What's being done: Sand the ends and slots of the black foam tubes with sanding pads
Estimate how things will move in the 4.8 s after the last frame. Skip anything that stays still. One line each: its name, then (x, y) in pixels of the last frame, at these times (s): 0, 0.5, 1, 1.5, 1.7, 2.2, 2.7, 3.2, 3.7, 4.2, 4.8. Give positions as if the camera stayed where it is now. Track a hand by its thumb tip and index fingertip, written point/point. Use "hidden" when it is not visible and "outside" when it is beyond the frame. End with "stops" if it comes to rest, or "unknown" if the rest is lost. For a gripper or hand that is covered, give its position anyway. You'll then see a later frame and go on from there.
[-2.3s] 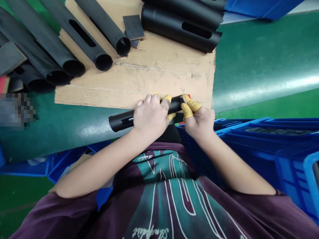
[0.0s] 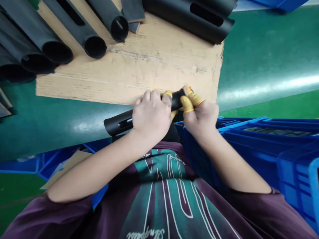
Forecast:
black slotted tube: (146, 112) (151, 113) (149, 113) (150, 111) (151, 112) (152, 111) (150, 112) (150, 114) (154, 116) (157, 114) (153, 109)
red and grey sanding pad: (187, 90) (182, 105) (193, 98) (191, 88) (185, 101) (194, 90) (195, 96) (192, 93) (160, 112) (193, 84) (141, 120)
left hand: (168, 111)/(166, 102) (168, 111)/(166, 103) (168, 112)/(165, 101) (168, 111)/(166, 99) (168, 109)/(167, 102) (168, 110)/(168, 103) (169, 112)/(167, 100) (104, 127)/(107, 114) (132, 132)/(137, 123) (144, 140)/(144, 125) (139, 137)/(141, 124)
right hand: (181, 107)/(177, 98) (184, 105)/(180, 96) (184, 105)/(179, 95) (183, 102)/(178, 92) (183, 102)/(179, 93) (182, 105)/(178, 94) (192, 102)/(189, 89) (186, 105)/(184, 91) (162, 119)/(155, 103) (182, 99)/(175, 87) (150, 121)/(143, 110)

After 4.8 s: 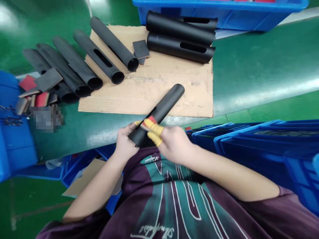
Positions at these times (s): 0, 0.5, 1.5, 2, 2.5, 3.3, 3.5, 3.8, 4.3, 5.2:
black slotted tube: (158, 114) (160, 115) (166, 106) (168, 105) (167, 110) (166, 116) (164, 117) (164, 118) (162, 115) (162, 114)
red and grey sanding pad: (149, 123) (166, 101) (154, 125) (172, 100) (183, 93) (171, 106) (186, 90) (183, 90) (182, 100) (173, 104)
left hand: (148, 137)/(149, 127) (154, 135)/(151, 129) (159, 124)/(157, 121) (158, 125)/(158, 120) unknown
right hand: (156, 123)/(151, 116) (164, 108)/(157, 99) (160, 123)/(154, 114) (165, 115)/(160, 105) (176, 109)/(170, 99) (177, 102)/(171, 93) (180, 102)/(175, 93) (180, 99)/(177, 89) (177, 112)/(174, 100) (174, 108)/(168, 99)

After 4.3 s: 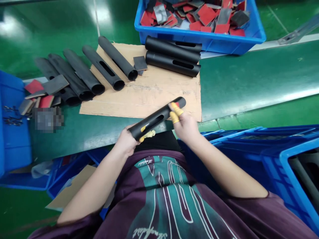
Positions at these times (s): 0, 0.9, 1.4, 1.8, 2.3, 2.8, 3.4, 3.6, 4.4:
black slotted tube: (157, 118) (157, 117) (159, 119) (160, 120) (157, 110) (159, 110) (160, 111) (160, 112) (163, 114)
red and grey sanding pad: (174, 106) (167, 109) (181, 96) (179, 100) (183, 91) (184, 91) (170, 100) (178, 95) (182, 91)
left hand: (148, 129)/(143, 128) (141, 133)/(145, 128) (141, 134)/(145, 125) (141, 134)/(145, 127) (138, 123)/(140, 117) (141, 125)/(139, 120) (146, 128)/(146, 122) (146, 128)/(148, 121) (141, 126)/(145, 128)
right hand: (170, 116)/(168, 106) (168, 113)/(162, 105) (175, 108)/(172, 100) (174, 110)/(171, 102) (182, 96)/(178, 89) (182, 97)/(179, 89) (167, 108)/(162, 102) (173, 104)/(169, 96) (178, 99)/(175, 92)

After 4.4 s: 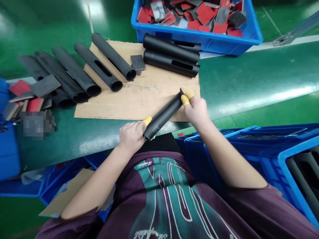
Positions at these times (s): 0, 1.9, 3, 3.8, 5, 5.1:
black slotted tube: (163, 116) (149, 119) (142, 111) (142, 116) stops
red and grey sanding pad: (183, 92) hidden (194, 100) (176, 104) (174, 102) (172, 97)
left hand: (141, 129)/(145, 131) (136, 135)/(142, 127) (155, 115)/(152, 102) (167, 115)/(163, 105) (165, 114)/(164, 108) (165, 115)/(164, 107)

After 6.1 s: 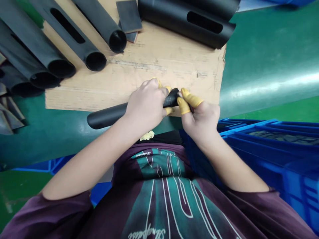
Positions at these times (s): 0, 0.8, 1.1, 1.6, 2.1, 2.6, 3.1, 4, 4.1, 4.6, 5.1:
red and grey sanding pad: (180, 94) (179, 87) (177, 86) (176, 83) (188, 100) (167, 102) (168, 93) (163, 99) (164, 91) (164, 99) (170, 90)
left hand: (168, 109)/(166, 98) (168, 108)/(164, 98) (166, 107)/(163, 98) (165, 107)/(162, 97) (166, 108)/(164, 99) (152, 114)/(153, 98) (154, 110)/(152, 96) (151, 108)/(151, 94) (151, 109)/(151, 95) (151, 108)/(150, 97) (151, 108)/(149, 98)
right hand: (178, 101)/(176, 92) (177, 97)/(173, 89) (175, 98)/(171, 90) (175, 93)/(170, 85) (183, 106)/(182, 88) (168, 106)/(164, 97) (166, 104)/(163, 94) (162, 103)/(161, 91) (159, 105)/(158, 93) (161, 103)/(159, 90) (163, 100)/(158, 88)

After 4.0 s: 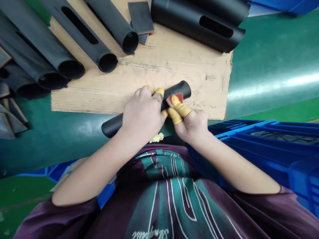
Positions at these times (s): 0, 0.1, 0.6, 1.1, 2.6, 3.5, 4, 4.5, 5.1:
red and grey sanding pad: (175, 100) (176, 93) (176, 100) (184, 92) (176, 100) (181, 89) (172, 101) (191, 76) (182, 93)
left hand: (162, 109)/(161, 95) (162, 110)/(161, 96) (162, 110)/(160, 98) (162, 109)/(159, 99) (160, 110)/(159, 103) (160, 108)/(162, 102) (158, 108)/(158, 107) (158, 108)/(159, 106) (157, 111)/(157, 103)
right hand: (175, 105)/(173, 92) (172, 106)/(169, 94) (174, 104)/(171, 91) (177, 101)/(170, 89) (175, 102)/(170, 88) (177, 99)/(171, 89) (173, 101)/(168, 91) (179, 98)/(169, 89) (175, 103)/(169, 94)

